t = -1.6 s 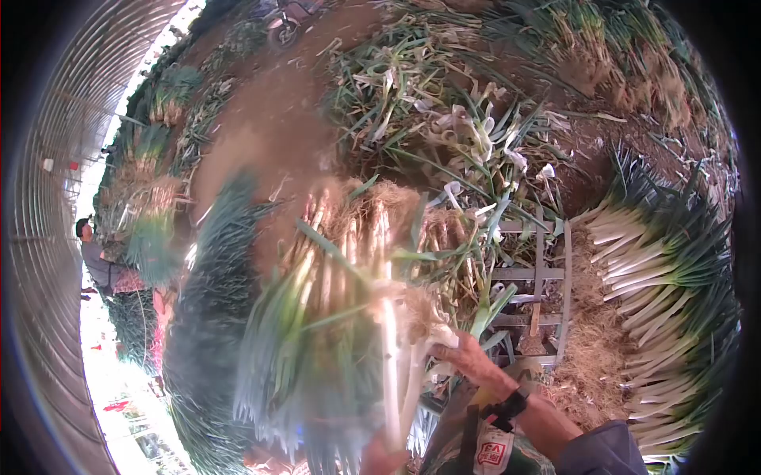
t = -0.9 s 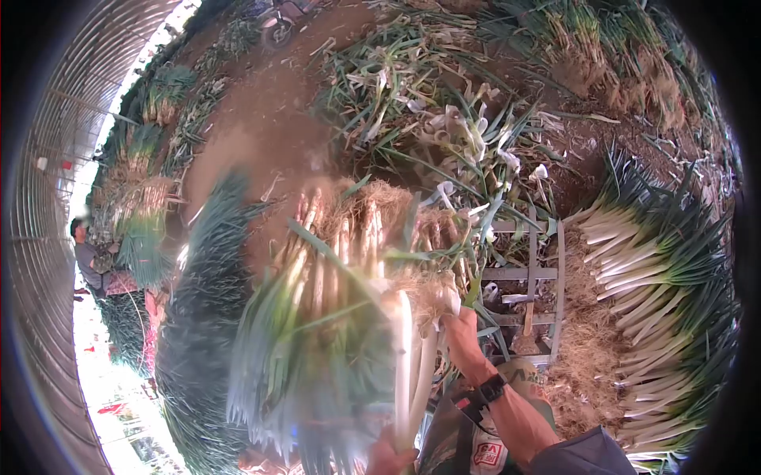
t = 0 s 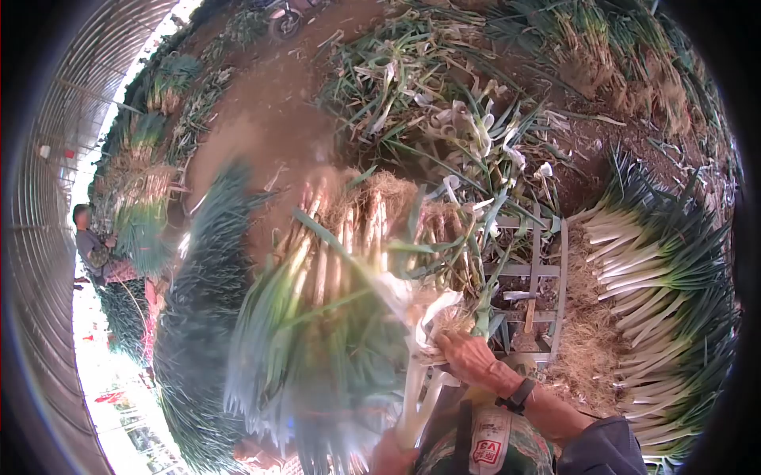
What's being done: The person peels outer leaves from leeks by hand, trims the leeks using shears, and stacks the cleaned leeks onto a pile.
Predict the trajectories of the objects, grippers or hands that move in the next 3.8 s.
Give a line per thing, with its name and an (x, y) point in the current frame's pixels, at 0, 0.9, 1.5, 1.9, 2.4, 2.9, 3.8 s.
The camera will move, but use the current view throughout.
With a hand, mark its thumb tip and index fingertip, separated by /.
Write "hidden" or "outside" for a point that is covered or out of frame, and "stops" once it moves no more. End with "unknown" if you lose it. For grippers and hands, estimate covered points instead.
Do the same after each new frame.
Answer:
bunch of leeks: (414, 404) (425, 399) (433, 399) (441, 391) (429, 399) (444, 401) (404, 396)
left hand: (416, 447)/(395, 425) (426, 445)/(405, 427) (427, 445)/(408, 425) (424, 448)/(408, 423) (416, 452)/(403, 432) (415, 459)/(407, 442) (389, 446)/(391, 427)
right hand: (447, 358)/(443, 342) (453, 346)/(455, 343) (459, 347)/(461, 340) (508, 282)/(504, 284) (461, 325)/(454, 294) (484, 284)/(477, 272) (414, 354)/(409, 328)

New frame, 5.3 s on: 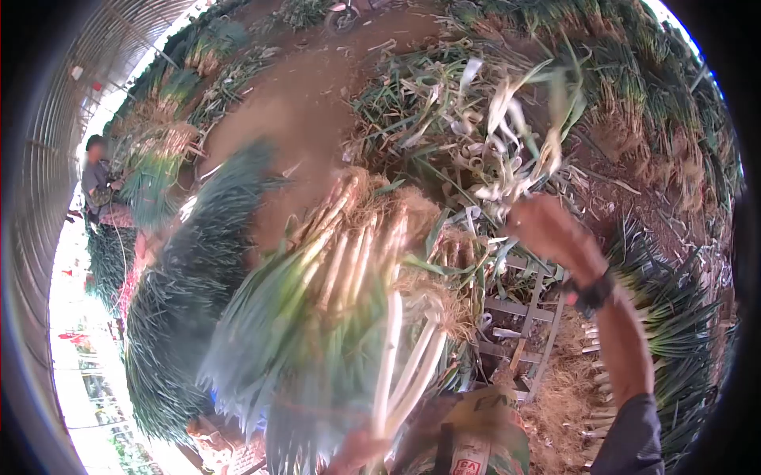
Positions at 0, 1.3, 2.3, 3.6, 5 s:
bunch of leeks: (395, 392) (434, 382) (423, 401) (381, 314) (492, 359)
left hand: (380, 436)/(383, 426) (419, 436)/(410, 419) (414, 450)/(404, 430) (394, 330)/(393, 311) (514, 386)/(517, 381)
right hand: (513, 226)/(503, 205) (491, 288)/(494, 293) (511, 280)/(507, 282) (479, 403)/(482, 388) (515, 441)/(517, 405)

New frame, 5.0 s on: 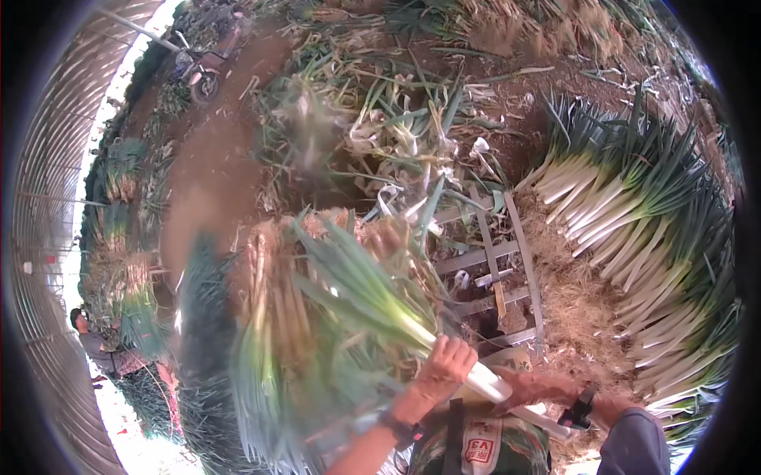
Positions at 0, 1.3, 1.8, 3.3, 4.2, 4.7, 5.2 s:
bunch of leeks: (428, 344) (433, 348) (432, 348) (449, 318) (437, 286) (653, 187) (670, 216)
left hand: (465, 361)/(466, 355) (303, 277)/(299, 279) (417, 303)/(394, 313) (396, 319)/(387, 311) (464, 307)/(472, 305) (638, 293)/(630, 259) (485, 344)/(474, 337)
right hand: (493, 415)/(489, 372) (509, 390)/(508, 364) (514, 392)/(509, 367) (511, 412)/(508, 375) (517, 411)/(516, 379) (631, 299)/(642, 281) (648, 240)/(646, 247)

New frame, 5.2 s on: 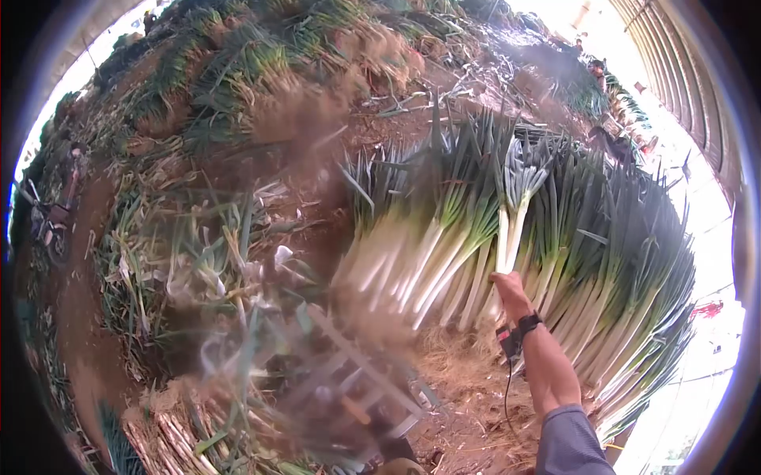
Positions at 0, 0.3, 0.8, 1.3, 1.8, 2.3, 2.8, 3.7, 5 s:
bunch of leeks: (515, 220) (500, 225) (477, 245) stops
shears: hidden hidden hidden hidden (326, 448) outside outside outside outside
left hand: outside/(326, 474) (335, 471)/(328, 465) outside outside outside outside outside outside outside
right hand: (489, 277)/(492, 284) (470, 280)/(478, 279) (418, 378)/(423, 374) (371, 446)/(368, 434) (341, 454)/(340, 443) outside outside outside outside

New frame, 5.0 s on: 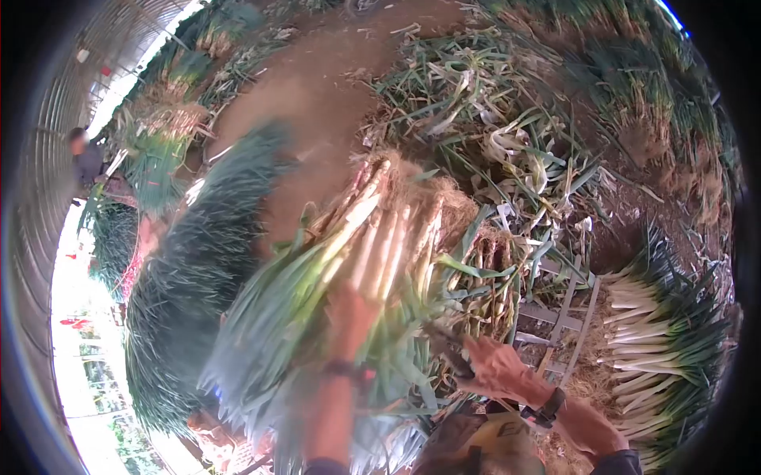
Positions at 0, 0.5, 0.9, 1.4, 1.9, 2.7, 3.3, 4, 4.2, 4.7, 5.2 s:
shears: (447, 349) (484, 338) (490, 352) (476, 368) (482, 370) (510, 405) (502, 401) (509, 365) (511, 351) (513, 323) (514, 302)
leek: (378, 299) (405, 310) (412, 305) (415, 315) (447, 342) (455, 355) (453, 349) (469, 347) (476, 344) (472, 339) (469, 336)
leek: hidden hidden (395, 285) (404, 295) (413, 319) (496, 348) (521, 335) stops
leek: (416, 291) (421, 308) (426, 317) (428, 329) (465, 348) stops
left hand: (378, 304)/(344, 279) (418, 316)/(401, 308) (428, 302)/(396, 280) (410, 306)/(383, 291) (417, 329)/(391, 318) (476, 382)/(477, 373) (469, 374)/(464, 367) (475, 365)/(471, 356) (477, 354)/(470, 345) (470, 353)/(470, 343) (481, 349)/(472, 343)
right hand: (461, 376)/(470, 337) (486, 371)/(499, 332) (491, 383)/(504, 345) (486, 406)/(490, 365) (490, 404)/(495, 361) (511, 428)/(526, 398) (507, 426)/(518, 397) (510, 393)/(525, 363) (511, 377)/(525, 349) (516, 346)/(528, 321) (517, 320)/(526, 305)

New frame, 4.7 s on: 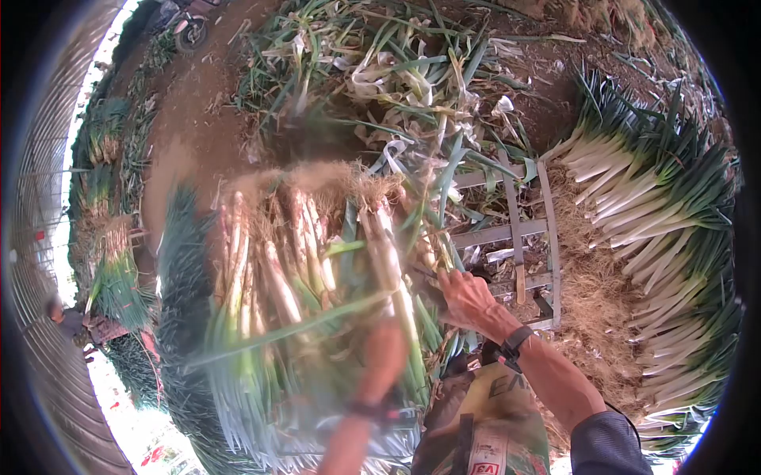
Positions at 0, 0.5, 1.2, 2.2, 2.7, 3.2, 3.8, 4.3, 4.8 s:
shears: (428, 286) (415, 264) (460, 329) (469, 345) (470, 353) (463, 381) (458, 375) (439, 329) (425, 293)
leek: (394, 321) (396, 313) (404, 313) (411, 314) (441, 326) (437, 334) stops
leek: (408, 323) (408, 323) (408, 323) (408, 323) (408, 323) (392, 334) (397, 321) (404, 321) (396, 326)
left hand: (401, 335)/(396, 324) (419, 319)/(406, 316) (415, 323)/(408, 315) (421, 326)/(417, 318) (439, 348)/(435, 336) (416, 350)/(405, 346) (409, 343)/(400, 339) (387, 305)/(383, 304) (289, 262)/(269, 249)
right hand: (445, 309)/(446, 275) (428, 282)/(434, 259) (475, 346)/(475, 312) (485, 368)/(482, 329) (488, 375)/(486, 341) (480, 401)/(478, 368) (471, 401)/(473, 362) (453, 354)/(457, 316) (440, 309)/(443, 283)

